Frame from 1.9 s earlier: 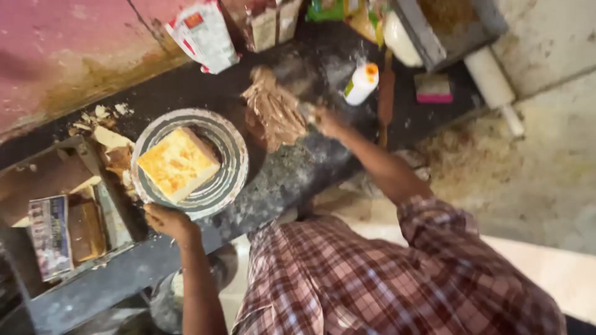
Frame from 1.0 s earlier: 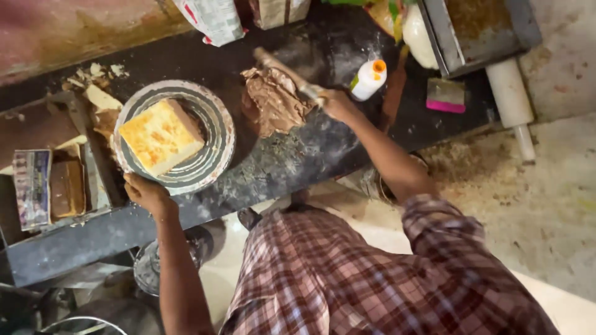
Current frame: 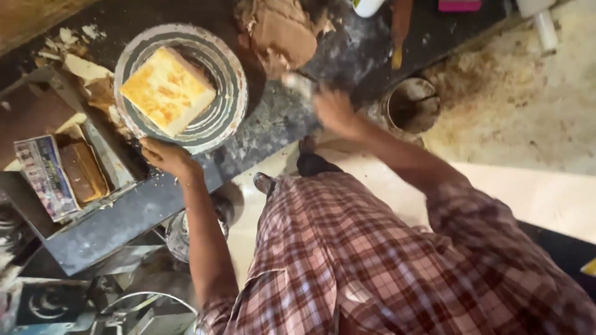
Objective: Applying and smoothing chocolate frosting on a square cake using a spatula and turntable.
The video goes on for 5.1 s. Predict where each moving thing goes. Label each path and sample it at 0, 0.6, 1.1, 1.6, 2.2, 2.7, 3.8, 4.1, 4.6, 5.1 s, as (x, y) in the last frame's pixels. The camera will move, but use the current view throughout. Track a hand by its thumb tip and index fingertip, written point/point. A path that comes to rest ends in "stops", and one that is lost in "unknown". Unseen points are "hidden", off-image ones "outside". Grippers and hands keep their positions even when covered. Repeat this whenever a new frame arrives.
long metal spatula with wooden handle: (298, 84) (316, 36) (317, 27) (298, 61) (315, 47) (313, 19) (327, 94) (339, 46) (303, 48) (320, 84)
left hand: (142, 141)/(149, 136) (142, 132)/(152, 127) (142, 135)/(153, 133) (157, 133)/(153, 137) (154, 146)/(151, 149) (153, 142)/(135, 143) (167, 148)/(153, 139) (153, 150)/(147, 148) (155, 154)/(160, 147) (153, 147)/(152, 144)
right hand: (317, 105)/(318, 102) (328, 51)/(322, 41) (331, 53)/(333, 51) (315, 83)/(317, 83) (334, 67)/(326, 58) (326, 46)/(329, 47) (341, 112)/(336, 101) (347, 85)/(344, 69) (311, 60)/(310, 56) (336, 103)/(327, 92)

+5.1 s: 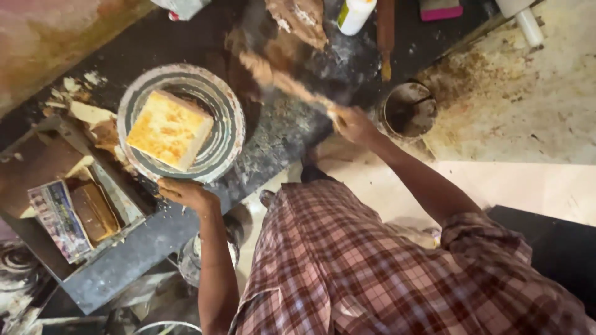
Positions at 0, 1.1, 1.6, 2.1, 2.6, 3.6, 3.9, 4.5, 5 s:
long metal spatula with wooden handle: (315, 100) (321, 73) (309, 48) (332, 22) (310, 59) (327, 33) (327, 23) (333, 108) (317, 116)
left hand: (161, 182)/(159, 179) (160, 186)/(162, 179) (171, 179)/(179, 174) (169, 180)/(162, 182) (173, 184)/(164, 185) (173, 186)/(168, 185) (191, 181)/(169, 185) (194, 184)/(188, 184) (189, 185)/(194, 185)
right hand: (333, 117)/(323, 107) (321, 67)/(319, 61) (325, 73)/(322, 66) (342, 37)/(331, 22) (322, 72)/(314, 60) (331, 57)/(330, 53) (340, 54)/(344, 54) (334, 121)/(331, 118) (332, 132)/(321, 119)

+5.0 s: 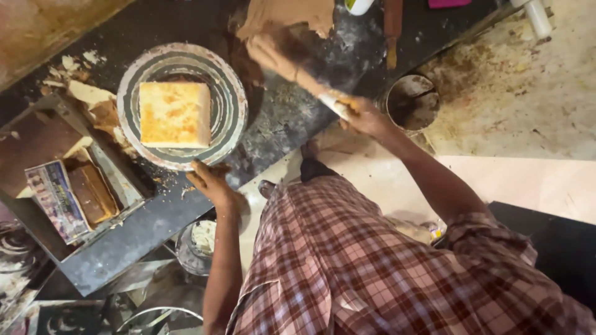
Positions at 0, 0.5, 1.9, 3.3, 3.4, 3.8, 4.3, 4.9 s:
long metal spatula with wooden handle: (328, 98) (351, 84) (289, 124) (346, 62) (352, 58) (368, 74) (373, 62) (342, 79)
round cake turntable with ring pattern: (182, 106) (182, 102) (207, 102) (198, 98) (204, 105) (221, 118) (215, 121) (211, 102)
square sponge cake: (175, 114) (174, 112) (209, 108) (203, 103) (208, 110) (224, 119) (216, 121) (211, 101)
left hand: (194, 164)/(200, 165) (194, 163)/(192, 160) (188, 155)/(187, 148) (191, 156)/(184, 149) (194, 163)/(187, 156) (210, 169)/(208, 162) (195, 168)/(190, 158) (194, 153)/(198, 145)
right hand: (342, 114)/(331, 101) (358, 101)/(354, 90) (313, 141)/(303, 133) (349, 72)/(344, 65) (363, 60)/(358, 72) (376, 84)/(374, 83) (332, 100)/(328, 100) (357, 90)/(350, 91)

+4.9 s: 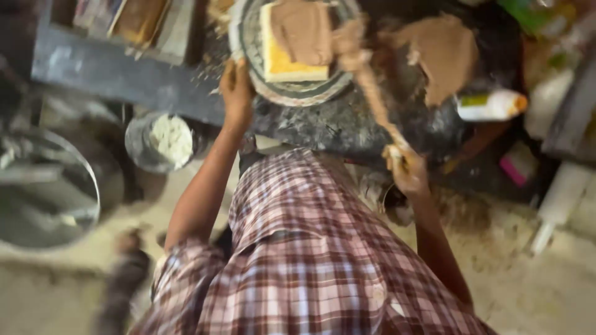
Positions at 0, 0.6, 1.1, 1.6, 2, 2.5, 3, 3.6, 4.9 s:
long metal spatula with wooden handle: (391, 133) (371, 113) (381, 121) (366, 111) (364, 95) (353, 89) (361, 105) (370, 108) (385, 123)
round cake turntable with ring pattern: (296, 42) (328, 29) (329, 25) (326, 19) (325, 14) (322, 12) (328, 13) (336, 14) (337, 27)
square sponge cake: (297, 41) (330, 33) (340, 29) (340, 18) (339, 13) (335, 8) (341, 9) (348, 11) (349, 17)
left hand: (241, 61)/(249, 59) (285, 70)/(282, 56) (291, 78)/(291, 71) (299, 80)/(298, 66) (280, 61)/(280, 60) (282, 66)/(281, 55) (279, 63)/(279, 58) (283, 62)/(281, 56) (295, 81)/(292, 72)
right hand: (392, 151)/(387, 146) (381, 148)/(386, 146) (382, 154)/(383, 146) (361, 139)/(365, 131) (362, 124)/(363, 110) (353, 115)/(357, 111) (363, 135)/(363, 121) (365, 137)/(369, 125) (387, 148)/(391, 132)

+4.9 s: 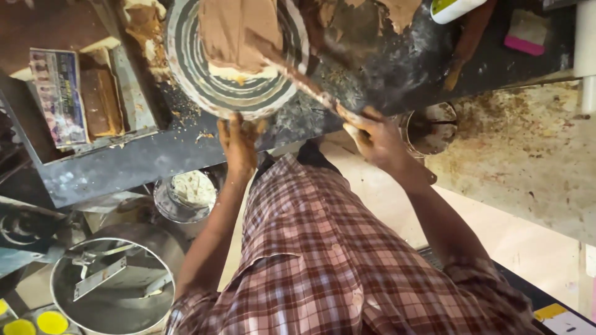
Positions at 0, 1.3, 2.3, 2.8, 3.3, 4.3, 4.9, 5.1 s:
long metal spatula with wooden handle: (335, 107) (342, 85) (392, 80) (372, 50) (354, 23) (389, 36) (376, 11) outside
round cake turntable with ring pattern: (237, 50) (222, 51) (215, 34) stops
square sponge cake: (240, 35) (224, 37) (217, 21) stops
left hand: (233, 116)/(229, 108) (236, 83)/(213, 77) (168, 184)/(169, 190) (176, 197)/(167, 201) (189, 157)/(188, 160) (343, 91)/(342, 66) (334, 89)/(333, 100) (315, 99)/(314, 105)
right hand: (350, 130)/(345, 112) (345, 119)/(350, 101) (392, 86)/(393, 78) (373, 66)/(371, 52) (356, 33)/(358, 22) (382, 52)/(379, 49) outside outside

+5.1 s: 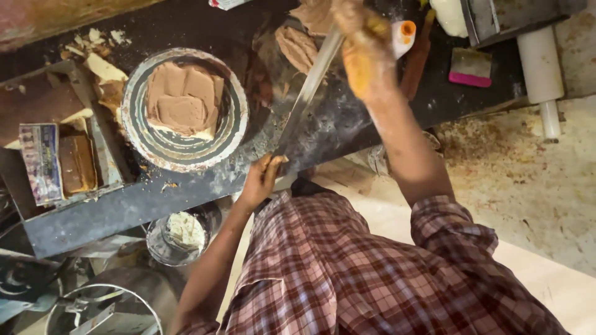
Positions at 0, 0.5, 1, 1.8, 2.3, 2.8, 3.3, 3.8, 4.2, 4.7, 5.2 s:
long metal spatula with wooden handle: (314, 79) (287, 55) (350, 92) (346, 98) (321, 113) (177, 94) (215, 105) (209, 120) (195, 96) (311, 112) (333, 104)
round cake turntable with ring pattern: (184, 110) (184, 110) (184, 110) (192, 108) (212, 114) (187, 117) (185, 120) (187, 121) (191, 116) (193, 105) (185, 110)
square sponge cake: (184, 100) (184, 100) (184, 100) (197, 104) (220, 111) (193, 114) (189, 112) (194, 110) (199, 112) (203, 104) (194, 109)
left hand: (280, 160)/(281, 165) (269, 162)/(271, 152) (227, 178)/(210, 168) (161, 160)/(168, 153) (169, 153)/(164, 146) (172, 156)/(159, 145) (174, 156)/(161, 146) (175, 156)/(165, 147) (177, 156)/(166, 148) (174, 158)/(172, 153) (172, 162)/(171, 161)
right hand: (349, 30)/(347, 16) (345, 89)/(352, 76) (344, 95)/(343, 91) (349, 110)/(344, 98) (329, 125)/(319, 119) (174, 132)/(171, 122) (181, 141)/(180, 128) (172, 156)/(175, 146) (178, 124)/(183, 118) (311, 121)/(312, 114) (330, 109)/(328, 105)

